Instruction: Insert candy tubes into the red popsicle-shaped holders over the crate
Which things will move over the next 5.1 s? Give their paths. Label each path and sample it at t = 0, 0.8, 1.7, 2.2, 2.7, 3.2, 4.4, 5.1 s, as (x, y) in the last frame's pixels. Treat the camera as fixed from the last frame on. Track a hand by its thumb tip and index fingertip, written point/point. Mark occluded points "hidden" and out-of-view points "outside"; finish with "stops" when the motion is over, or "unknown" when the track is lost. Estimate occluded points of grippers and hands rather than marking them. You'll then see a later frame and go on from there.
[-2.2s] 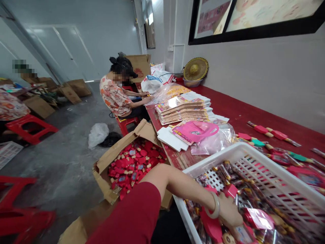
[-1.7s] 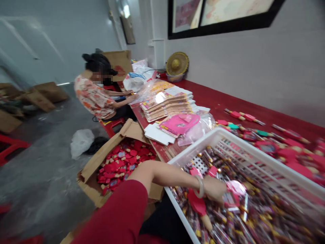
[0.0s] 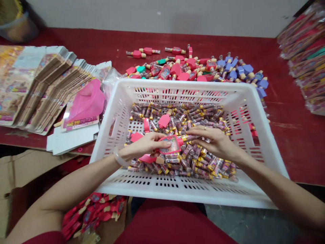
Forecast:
red popsicle-shaped holder: (170, 144) (166, 149) (176, 154) (173, 151) hidden hidden hidden hidden
red popsicle-shaped holder: (146, 125) (146, 125) (146, 125) (146, 125) (146, 126) hidden (173, 152) hidden
candy tube with yellow cap: (190, 138) (187, 145) (190, 155) (187, 152) hidden hidden hidden hidden
candy tube with yellow cap: hidden hidden hidden hidden (192, 116) (192, 143) (188, 153) hidden
left hand: (174, 145)/(172, 146) (172, 149)/(164, 154) (176, 160)/(177, 150) (168, 150)/(173, 138) (149, 125)/(142, 117) unknown
right hand: (194, 139)/(186, 135) (196, 149)/(186, 144) (184, 160)/(190, 162) (186, 151)/(186, 151) (188, 113)/(191, 112) (189, 147)/(185, 139) (181, 157)/(182, 160) (179, 118)/(180, 117)

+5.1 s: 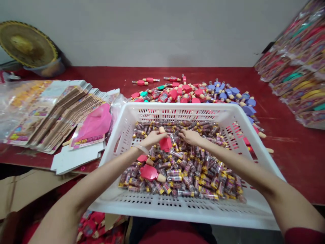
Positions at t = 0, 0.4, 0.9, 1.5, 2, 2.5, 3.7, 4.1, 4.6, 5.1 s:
red popsicle-shaped holder: (166, 143) (170, 143) (169, 149) (170, 146) (171, 112) hidden hidden hidden hidden hidden
red popsicle-shaped holder: (142, 158) (142, 158) (142, 158) (142, 158) (142, 158) (140, 155) (165, 148) (172, 150) (175, 152) (177, 154)
candy tube with yellow cap: (181, 137) (186, 148) (184, 153) (190, 150) (186, 118) hidden hidden hidden hidden hidden
candy tube with yellow cap: hidden hidden hidden hidden hidden (170, 140) (183, 155) (187, 154) (194, 150) (193, 153)
left hand: (168, 136)/(165, 136) (166, 137)/(166, 141) (164, 141)/(167, 148) (169, 145)/(169, 148) (155, 155)/(156, 148) (150, 149)/(149, 146) (161, 134)/(161, 146) (167, 139)/(164, 150) (172, 151)/(172, 156) (174, 156)/(177, 153)
right hand: (179, 134)/(181, 134) (185, 155)/(182, 144) (186, 156)/(180, 149) (186, 155)/(183, 148) (180, 118)/(187, 125) (169, 139)/(171, 138) (179, 156)/(178, 149) (183, 155)/(182, 153) (186, 152)/(190, 153) (189, 154)/(190, 154)

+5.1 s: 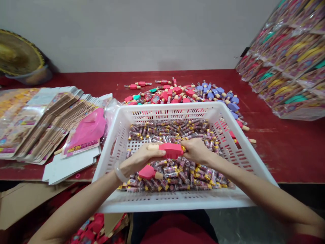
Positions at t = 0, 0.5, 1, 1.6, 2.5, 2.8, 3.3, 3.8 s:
red popsicle-shaped holder: (171, 150) (174, 154) (173, 166) (163, 154) hidden hidden hidden hidden
red popsicle-shaped holder: (147, 172) (147, 172) (147, 172) (147, 172) (151, 149) (164, 147) (162, 157) (167, 171)
candy tube with yellow cap: (186, 149) (187, 150) (186, 166) (180, 153) hidden hidden hidden hidden
candy tube with yellow cap: hidden hidden hidden hidden (157, 138) (183, 150) (182, 156) (183, 171)
left hand: (168, 152)/(171, 149) (172, 160)/(169, 159) (171, 170)/(174, 161) (165, 160)/(166, 154) (155, 145)/(150, 147) (159, 140)/(155, 147) (166, 162)/(158, 161) (171, 172)/(161, 180)
right hand: (183, 151)/(184, 150) (186, 148)/(186, 150) (181, 169)/(184, 169) (175, 153)/(177, 156) (155, 144)/(154, 141) (175, 154)/(176, 153) (175, 162)/(174, 154) (180, 166)/(180, 168)

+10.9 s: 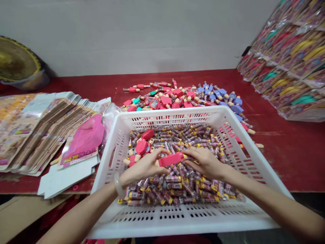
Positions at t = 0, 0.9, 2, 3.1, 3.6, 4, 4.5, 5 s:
red popsicle-shaped holder: (171, 159) (171, 184) (175, 186) (176, 169) hidden hidden hidden hidden
red popsicle-shaped holder: hidden (151, 162) (151, 162) (151, 162) (151, 162) (151, 162) (151, 164) (167, 166)
candy tube with yellow cap: (189, 157) (188, 183) (191, 182) (195, 173) hidden hidden hidden hidden
left hand: (171, 172)/(171, 155) (176, 185)/(167, 191) (181, 189)/(172, 193) (167, 166)/(179, 160) unknown
right hand: (185, 160)/(182, 154) (185, 188)/(181, 178) (190, 179)/(189, 179) (184, 163)/(192, 176) (180, 108)/(180, 108) (176, 148)/(179, 150) (186, 159)/(179, 152) (190, 163)/(183, 159)

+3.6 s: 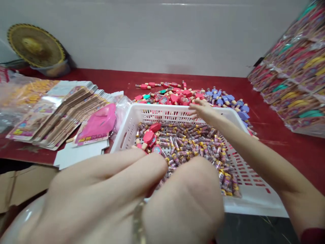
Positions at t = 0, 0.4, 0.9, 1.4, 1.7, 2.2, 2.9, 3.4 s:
red popsicle-shaped holder: (156, 150) (156, 150) (155, 152) (173, 150) (171, 152) (175, 149) (179, 165) (179, 162)
candy tube with yellow cap: hidden hidden (185, 149) (190, 150) (187, 151) (193, 153) (194, 168) (192, 166)
right hand: (189, 104)/(189, 105) (180, 142)/(182, 144) (189, 150)/(183, 145) (193, 152)/(188, 147) (195, 155)/(186, 149) (192, 154)/(188, 150) (190, 172)/(194, 172) (184, 175)/(190, 174)

